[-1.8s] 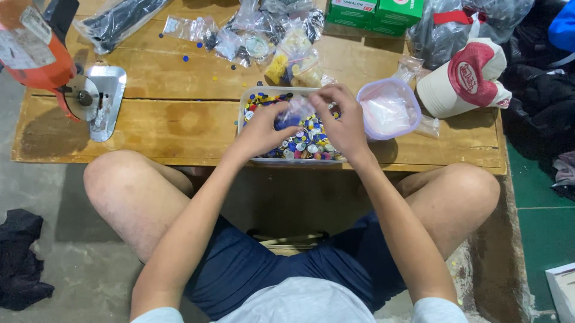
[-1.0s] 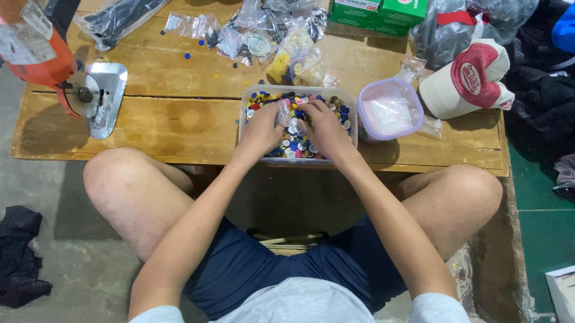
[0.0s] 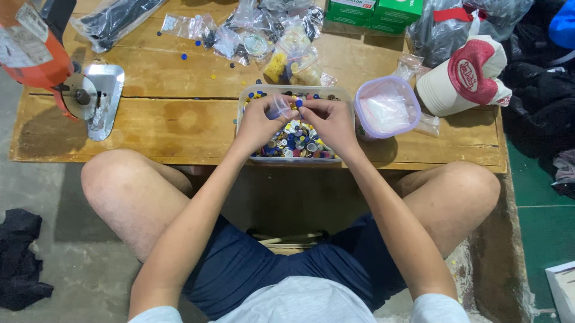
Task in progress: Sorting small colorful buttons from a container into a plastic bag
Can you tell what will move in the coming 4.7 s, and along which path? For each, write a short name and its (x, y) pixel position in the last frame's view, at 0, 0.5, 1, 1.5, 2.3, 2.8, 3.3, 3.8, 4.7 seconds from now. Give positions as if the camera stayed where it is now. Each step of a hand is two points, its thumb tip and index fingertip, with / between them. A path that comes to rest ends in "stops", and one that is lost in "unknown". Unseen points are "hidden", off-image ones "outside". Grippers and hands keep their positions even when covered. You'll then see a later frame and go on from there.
small clear plastic bag with blue buttons: (279, 108) (278, 109) (280, 109) (282, 108) (289, 120) (289, 122) (290, 123) (271, 98) (281, 116)
left hand: (295, 114)/(294, 103) (297, 113)/(295, 107) (293, 114)/(295, 108) (297, 120)/(296, 107) (296, 133)/(297, 109) (295, 135)/(295, 114) (298, 135)/(300, 115) (293, 96)/(279, 84) (290, 122)/(291, 113)
right hand: (303, 110)/(298, 102) (304, 111)/(295, 100) (300, 114)/(295, 103) (304, 107)/(299, 97) (299, 118)/(296, 103) (303, 123)/(293, 107) (307, 118)/(297, 103) (322, 125)/(316, 117) (305, 124)/(299, 114)

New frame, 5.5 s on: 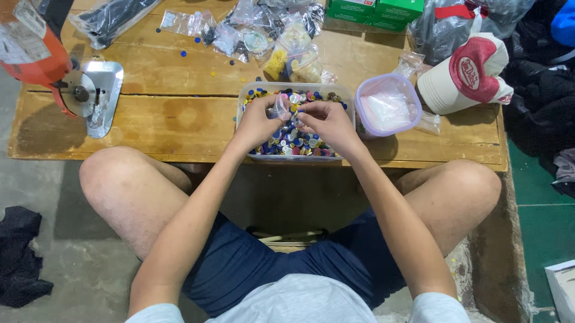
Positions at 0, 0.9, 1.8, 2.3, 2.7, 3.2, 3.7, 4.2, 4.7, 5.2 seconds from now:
small clear plastic bag with blue buttons: (280, 109) (286, 127) (283, 120) (289, 124) (283, 114) (286, 118) (283, 115) (260, 92) (289, 117) (288, 124)
left hand: (286, 118)/(290, 104) (282, 134)/(288, 126) (280, 128)/(285, 119) (286, 133)/(292, 121) (284, 120)/(291, 110) (281, 126)/(291, 110) (277, 124)/(285, 115) (267, 99)/(271, 93) (284, 125)/(293, 113) (282, 128)/(288, 118)
right hand: (298, 117)/(295, 109) (305, 135)/(302, 132) (309, 126)/(306, 115) (305, 124)/(301, 118) (297, 120)/(294, 115) (310, 119)/(304, 112) (310, 126)/(308, 121) (305, 115)/(304, 109) (316, 100)/(315, 93) (301, 119)/(297, 115)

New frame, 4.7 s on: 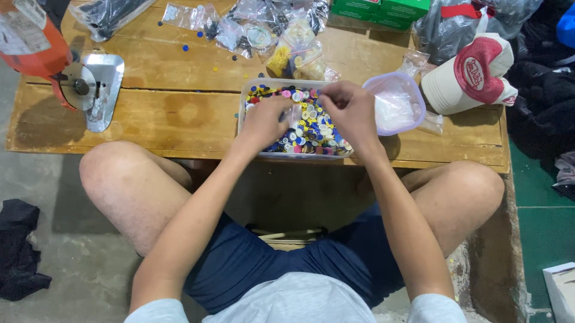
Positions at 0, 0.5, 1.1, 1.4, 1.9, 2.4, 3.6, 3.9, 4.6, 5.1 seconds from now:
small clear plastic bag with blue buttons: (292, 115) (291, 122) (289, 116) (285, 110) (281, 104) (280, 110) (279, 105) stops
left hand: (287, 123)/(296, 111) (285, 126)/(291, 116) (289, 126)/(293, 119) (294, 111)/(296, 106) (291, 106)/(294, 99) (279, 119)/(283, 108) (292, 111)/(291, 103) (291, 111)/(290, 107) (293, 101)/(293, 96) (297, 111)/(298, 104)
right hand: (320, 98)/(319, 91) (304, 118)/(300, 114) (299, 119)/(295, 116) (302, 111)/(297, 108) (303, 109)/(300, 102) (339, 89)/(323, 89) (297, 109)/(293, 115) (297, 113)/(295, 113) (311, 101)/(296, 106) (321, 98)/(313, 110)

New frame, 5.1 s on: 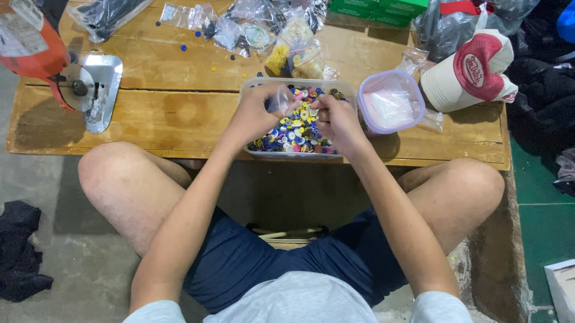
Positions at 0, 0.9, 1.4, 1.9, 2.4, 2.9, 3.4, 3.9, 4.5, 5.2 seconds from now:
small clear plastic bag with blue buttons: (279, 101) (282, 112) (285, 111) (276, 104) (288, 126) (287, 118) (292, 128) (296, 126) (299, 121) (284, 101)
left hand: (295, 109)/(296, 102) (283, 123)/(284, 115) (294, 110)/(300, 106) (280, 108)/(289, 89) (284, 132)/(287, 122) (285, 125)/(291, 117) (286, 132)/(292, 124) (288, 132)/(299, 117) (291, 126)/(295, 121) (305, 102)/(304, 93)
right hand: (320, 96)/(312, 107) (315, 105)/(313, 112) (309, 103)/(297, 113) (311, 105)/(301, 110) (306, 129)/(300, 122) (309, 121)/(305, 116) (310, 128)/(310, 123) (312, 132)/(308, 123) (315, 130)/(313, 129) (308, 103)/(309, 102)

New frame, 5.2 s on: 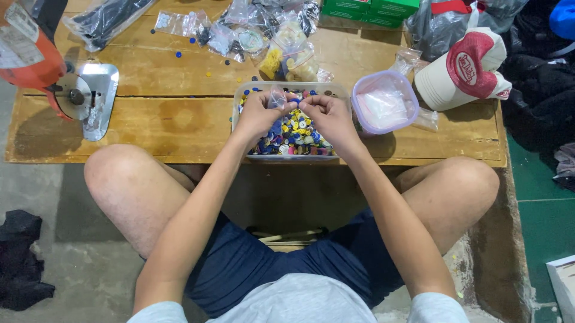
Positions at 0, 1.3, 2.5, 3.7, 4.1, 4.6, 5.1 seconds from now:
small clear plastic bag with blue buttons: (277, 104) (275, 109) (284, 135) (263, 112) (265, 113) (262, 112) (267, 119)
left hand: (298, 104)/(296, 96) (291, 120)/(288, 99) (278, 141)/(291, 126) (285, 103)/(284, 100) (291, 105)/(291, 100) (288, 105)/(288, 97) (280, 94)/(292, 99)
right hand: (301, 105)/(302, 104) (318, 90)/(316, 110) (300, 140)/(305, 134) (300, 102)/(299, 98) (294, 105)/(292, 99) (299, 104)/(296, 104) (294, 105)/(291, 102)

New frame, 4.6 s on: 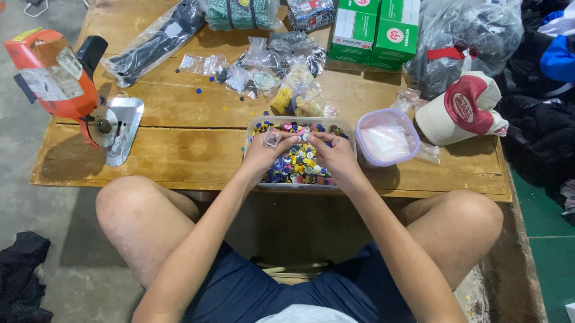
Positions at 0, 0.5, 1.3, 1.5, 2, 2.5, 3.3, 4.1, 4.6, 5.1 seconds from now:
small clear plastic bag with blue buttons: (273, 144) (278, 149) (279, 151) (279, 152) (279, 153) (276, 149) (286, 144) (299, 155) (302, 154) (306, 158)
handful of blue buttons: hidden hidden hidden hidden hidden (334, 142) hidden (334, 144) (332, 142) (320, 145)
left hand: (297, 138)/(297, 131) (290, 128)/(300, 132) (291, 129)/(299, 135) (292, 129)/(295, 134) (294, 131)/(297, 134) (286, 125)/(299, 129) (309, 149)/(295, 121) (319, 175)/(305, 148) (314, 163)/(312, 143) (315, 167)/(303, 132)
right hand: (308, 137)/(304, 136) (303, 138)/(300, 135) (302, 142)/(296, 132) (306, 140)/(299, 131) (304, 143)/(302, 138) (325, 131)/(318, 128) (324, 133)/(323, 143) (330, 127)/(323, 132) (330, 131)/(322, 116) (321, 134)/(310, 121)

